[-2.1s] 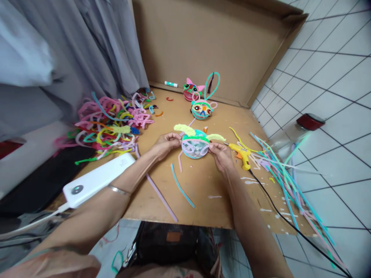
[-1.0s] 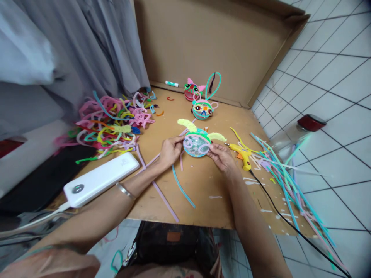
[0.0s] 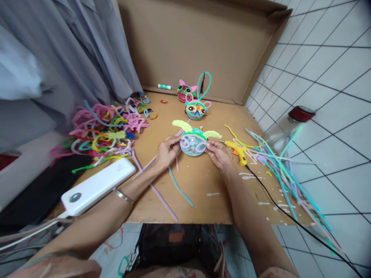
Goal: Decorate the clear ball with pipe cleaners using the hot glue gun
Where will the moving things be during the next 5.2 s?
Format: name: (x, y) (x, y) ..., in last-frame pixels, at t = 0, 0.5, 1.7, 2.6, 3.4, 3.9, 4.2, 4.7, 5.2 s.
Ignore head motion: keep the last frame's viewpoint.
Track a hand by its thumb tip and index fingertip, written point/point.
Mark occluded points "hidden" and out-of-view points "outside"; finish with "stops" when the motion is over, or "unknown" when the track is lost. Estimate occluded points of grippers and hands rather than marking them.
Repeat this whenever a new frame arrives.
red-handled scissors: hidden hidden (206, 145) (207, 145) (210, 145) (212, 145) (215, 141) (208, 151) (205, 154)
pink pipe cleaner: hidden hidden hidden hidden hidden (200, 142) (199, 141) (190, 139) (179, 136)
left hand: (177, 146)/(185, 140) (179, 145)/(184, 138) (179, 137)/(181, 136) (192, 132)/(192, 128) (191, 143)/(192, 144) (191, 144)/(192, 144) (190, 143)/(191, 144) (182, 135)/(183, 138) (184, 132)/(180, 137)
right hand: (203, 145)/(208, 144) (203, 143)/(207, 144) (213, 145)/(214, 146) (211, 147)/(206, 144) (207, 145)/(203, 145) (214, 149)/(211, 146) (211, 145)/(213, 141) (201, 151)/(203, 148) (195, 154)/(198, 154)

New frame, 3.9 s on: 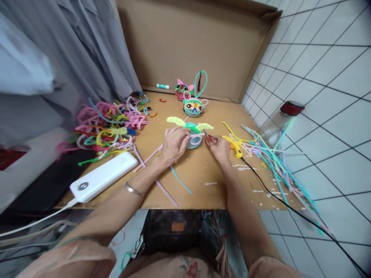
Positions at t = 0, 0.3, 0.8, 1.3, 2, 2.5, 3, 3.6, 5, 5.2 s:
red-handled scissors: (209, 139) (211, 134) (204, 142) (199, 145) (203, 144) (222, 149) (216, 154) (208, 159) (205, 164) (205, 164)
pink pipe cleaner: (197, 135) (196, 134) (188, 131) (177, 128) (182, 138) (176, 136) (169, 128) (158, 122) stops
left hand: (188, 137)/(190, 138) (188, 136)/(189, 137) (180, 128)/(181, 131) (182, 123)/(178, 130) (190, 136)/(184, 138) (185, 127)/(182, 129) (175, 114)/(171, 121) (153, 103)/(162, 112) (158, 106)/(162, 123) (159, 107)/(162, 123)
right hand: (211, 143)/(209, 141) (208, 138)/(209, 135) (198, 143)/(200, 140) (193, 145)/(195, 146) (195, 143)/(203, 149) (219, 153)/(221, 153) unknown

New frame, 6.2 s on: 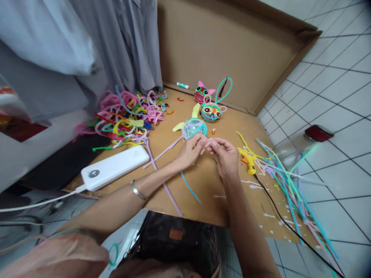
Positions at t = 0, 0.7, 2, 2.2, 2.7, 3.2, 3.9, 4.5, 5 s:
red-handled scissors: (224, 178) (224, 178) (224, 178) (224, 178) (224, 178) (224, 178) (225, 167) (215, 160) (219, 163)
pink pipe cleaner: (206, 143) (210, 147) (204, 138) (199, 141) (197, 144) (196, 148) (197, 143) (205, 148) (208, 151)
pink pipe cleaner: (211, 141) (213, 147) (205, 145) (199, 148) (198, 152) (194, 156) (196, 145) hidden hidden
left hand: (209, 139)/(204, 148) (212, 147)/(209, 155) (206, 140)/(207, 140) (200, 136)/(202, 135) (198, 130)/(201, 134) (200, 133)/(201, 137) (205, 138)/(208, 143) (209, 147)/(211, 154) (209, 152)/(211, 159)
right hand: (211, 142)/(212, 142) (214, 143)/(215, 147) (209, 154)/(204, 155) (204, 158)/(198, 159) (202, 164)/(197, 164) (198, 170)/(193, 170) (224, 173)/(222, 164) (207, 163)/(210, 153) (210, 163)/(212, 157)

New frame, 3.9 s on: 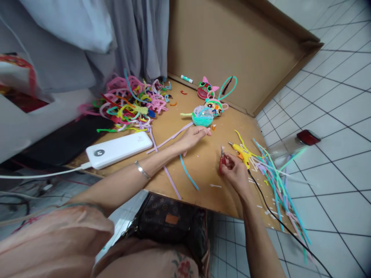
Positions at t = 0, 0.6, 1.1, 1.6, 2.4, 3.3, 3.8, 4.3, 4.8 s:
clear ball with green trim and yellow ears: (203, 117) (203, 117) (203, 117) (203, 117) (203, 116) (209, 136) stops
red-handled scissors: (224, 159) (217, 150) (220, 153) (222, 152) (222, 146) stops
pink pipe cleaner: (200, 134) (207, 139) (210, 143) (190, 133) (188, 139) (189, 132) hidden hidden hidden
pink pipe cleaner: (200, 136) hidden hidden (187, 141) (186, 142) hidden hidden hidden hidden
left hand: (208, 130)/(210, 136) (211, 139)/(212, 146) (211, 144)/(212, 150) (201, 124)/(201, 126) (190, 123)/(193, 122) (210, 138)/(204, 132) (208, 140)/(202, 133) (211, 140)/(205, 129) (210, 144)/(204, 132)
right hand: (222, 165)/(220, 157) (209, 153)/(211, 145) (212, 154)/(212, 149) (222, 158)/(217, 151) (214, 105)/(212, 107) unknown

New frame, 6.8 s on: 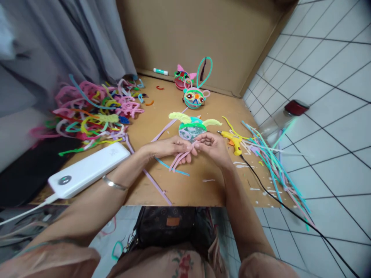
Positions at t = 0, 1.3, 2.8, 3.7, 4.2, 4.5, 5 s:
yellow hot glue gun: (234, 141) (234, 141) (234, 141) (246, 139) (240, 148) stops
pink pipe cleaner: (184, 154) (192, 153) (199, 158) (195, 159) stops
pink pipe cleaner: (183, 158) (184, 178) stops
left hand: (195, 150)/(196, 157) (200, 156)/(198, 158) (210, 155)/(204, 158) (209, 151)/(204, 152) (208, 152)/(208, 152) stops
right hand: (192, 145)/(195, 142) (206, 144)/(206, 148) (241, 137)/(240, 144) (238, 144)/(248, 144) (236, 152)/(242, 154) stops

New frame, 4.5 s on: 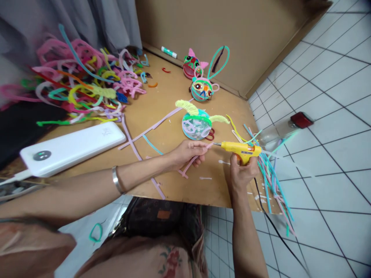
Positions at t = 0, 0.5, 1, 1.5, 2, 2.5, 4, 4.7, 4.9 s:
pink pipe cleaner: (196, 156) (196, 157) (195, 157) (195, 157) (196, 156) (196, 156) (196, 155) (197, 140) (202, 142)
left hand: (212, 150)/(212, 149) (211, 150)/(211, 150) (212, 152)/(211, 151) (208, 151)/(211, 152) (212, 150)/(211, 151) (212, 150)/(211, 151) (213, 148)/(211, 149) (210, 129)/(206, 135) (207, 124)/(200, 131)

